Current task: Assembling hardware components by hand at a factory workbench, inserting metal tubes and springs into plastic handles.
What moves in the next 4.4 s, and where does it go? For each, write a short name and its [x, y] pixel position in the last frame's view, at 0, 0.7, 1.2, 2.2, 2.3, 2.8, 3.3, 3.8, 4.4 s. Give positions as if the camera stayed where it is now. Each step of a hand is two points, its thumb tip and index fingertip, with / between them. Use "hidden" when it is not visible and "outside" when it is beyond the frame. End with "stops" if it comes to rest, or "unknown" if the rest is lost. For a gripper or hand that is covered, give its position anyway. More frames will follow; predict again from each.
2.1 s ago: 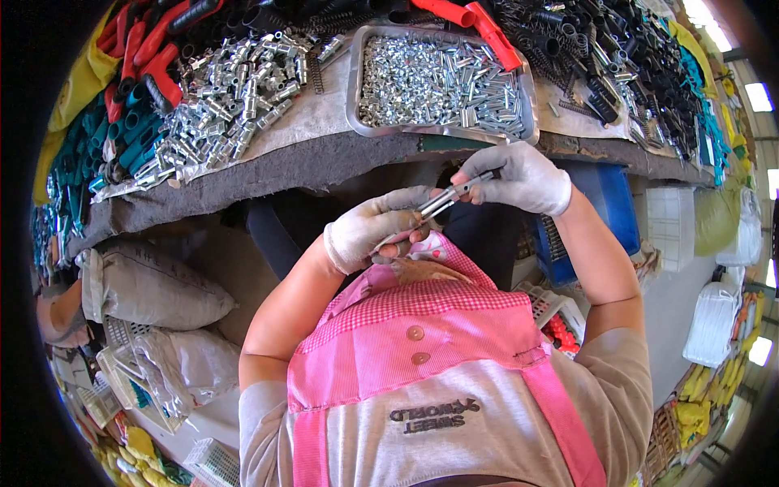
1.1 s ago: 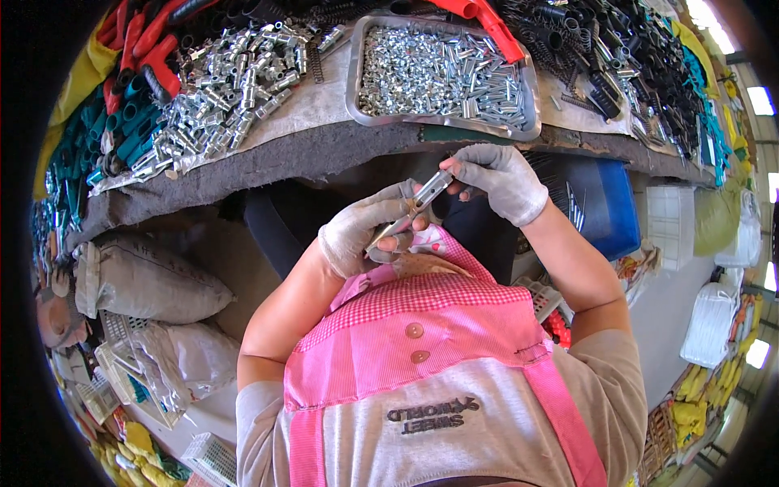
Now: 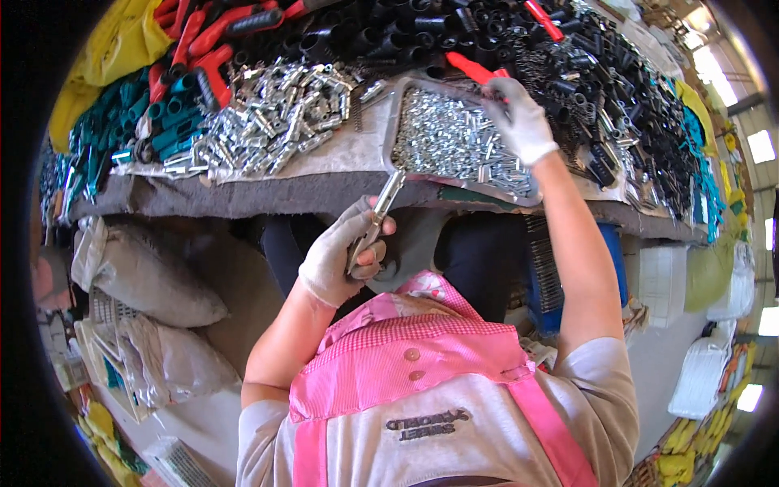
silver metal tube: [377, 219] [397, 233] [365, 196] [393, 255] [383, 258] [414, 254] [407, 223] hidden hidden
red slotted plastic sleeve: [471, 68] [471, 68] [463, 53] [445, 223] [434, 237] [422, 248] [420, 208] [420, 207] [426, 205]
left hand: [366, 216]/[378, 207] [390, 227]/[392, 222] [353, 197]/[359, 198] [399, 235]/[416, 240] [400, 226]/[423, 240] [418, 226]/[436, 234] [400, 207]/[419, 214] [405, 208]/[421, 209] [414, 226]/[418, 203]
right hand: [486, 105]/[488, 91] [423, 213]/[409, 211] [475, 66]/[480, 59] [466, 196]/[458, 207] [464, 203]/[452, 214] [452, 198]/[430, 208] [495, 163]/[496, 156] [448, 209]/[444, 201] [433, 213]/[427, 188]

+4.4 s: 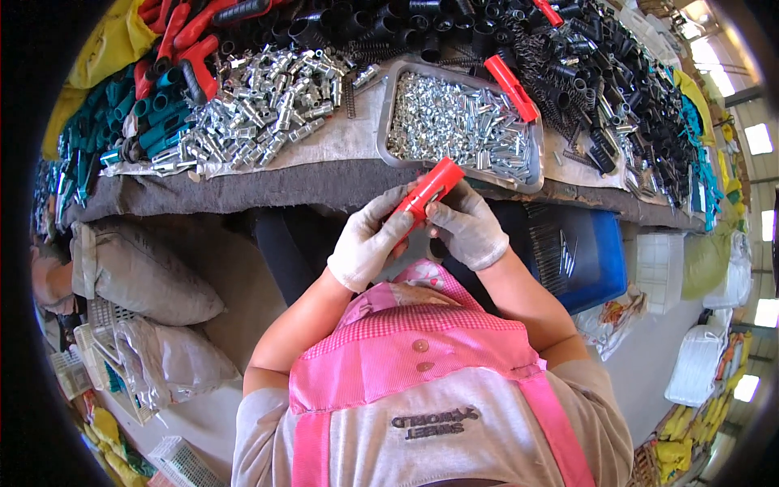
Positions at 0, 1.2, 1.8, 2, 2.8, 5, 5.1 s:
silver metal tube: hidden [369, 231] [379, 229] [377, 230] [361, 231] [393, 215] [403, 219]
red slotted plastic sleeve: [426, 194] [363, 155] [387, 154] [384, 154] [351, 159] [370, 145] [385, 140]
left hand: [414, 217]/[417, 192] [348, 158]/[371, 161] [382, 158]/[393, 155] [383, 158]/[390, 154] [342, 157]/[368, 158] [360, 149]/[394, 148] [372, 151]/[392, 140]
right hand: [433, 202]/[427, 176] [431, 126]/[428, 119] [410, 160]/[411, 154] [402, 163]/[404, 158] [437, 114]/[441, 111] [384, 241]/[374, 215] [389, 227]/[389, 192]

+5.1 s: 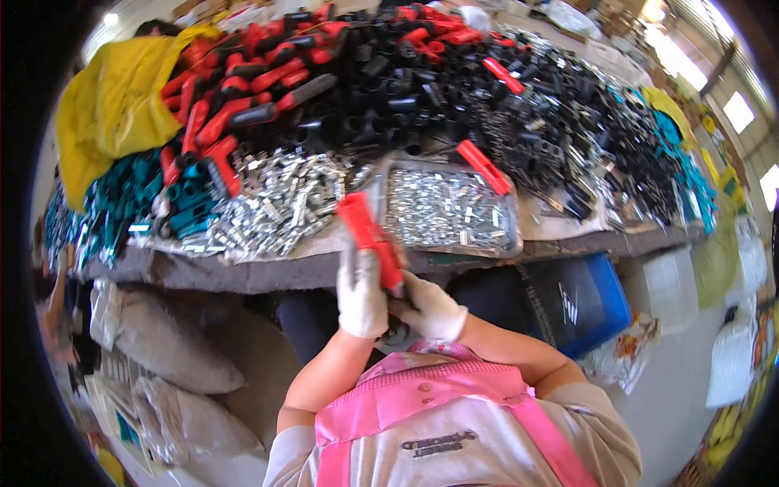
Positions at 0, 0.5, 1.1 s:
silver metal tube: [398, 296] [399, 275] [408, 280]
red slotted plastic sleeve: [370, 240] [359, 227] [373, 228]
left hand: [365, 246]/[381, 234] [351, 235]/[369, 217] [358, 233]/[378, 224]
right hand: [389, 304]/[386, 275] [392, 295]/[396, 275] [401, 297]/[408, 291]

